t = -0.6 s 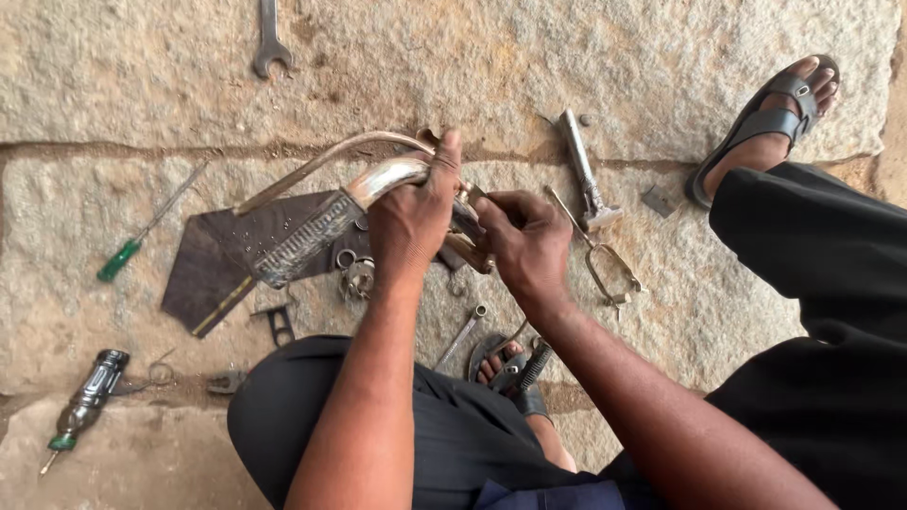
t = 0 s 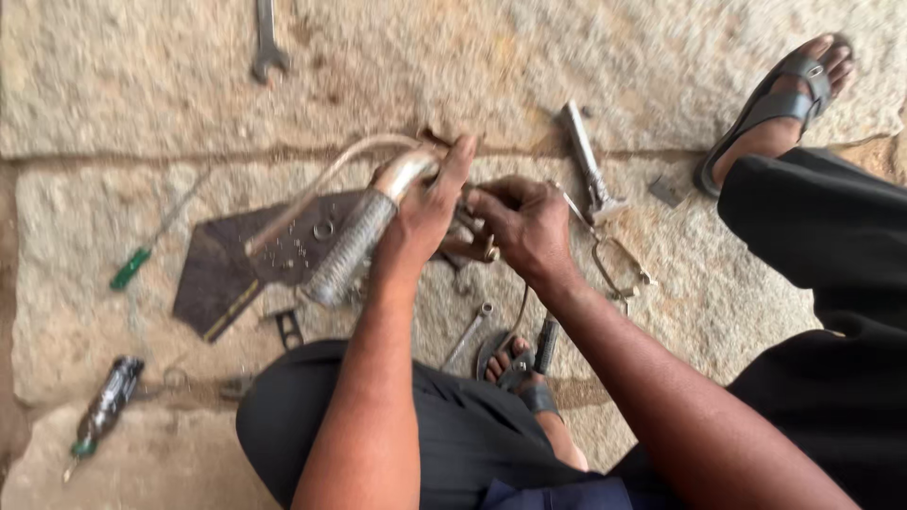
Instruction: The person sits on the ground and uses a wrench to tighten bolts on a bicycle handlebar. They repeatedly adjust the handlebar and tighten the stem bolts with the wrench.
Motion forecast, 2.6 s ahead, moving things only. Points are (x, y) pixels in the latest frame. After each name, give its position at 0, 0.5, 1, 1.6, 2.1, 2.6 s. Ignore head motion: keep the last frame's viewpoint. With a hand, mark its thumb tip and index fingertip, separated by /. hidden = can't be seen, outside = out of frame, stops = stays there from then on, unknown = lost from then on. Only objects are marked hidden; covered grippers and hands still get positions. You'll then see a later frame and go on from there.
chrome bicycle handlebar with grips and brake levers: (451, 210) (460, 191) stops
left hand: (476, 165)/(453, 179) (424, 142)/(407, 143) (437, 171)/(415, 138) (428, 182)/(424, 160) (434, 186)/(425, 169) (439, 158)/(407, 170)
right hand: (480, 205)/(489, 203) (528, 200)/(527, 196) (523, 208)/(517, 188) (500, 185)/(503, 189) (493, 185)/(495, 184) (494, 190)/(497, 191)

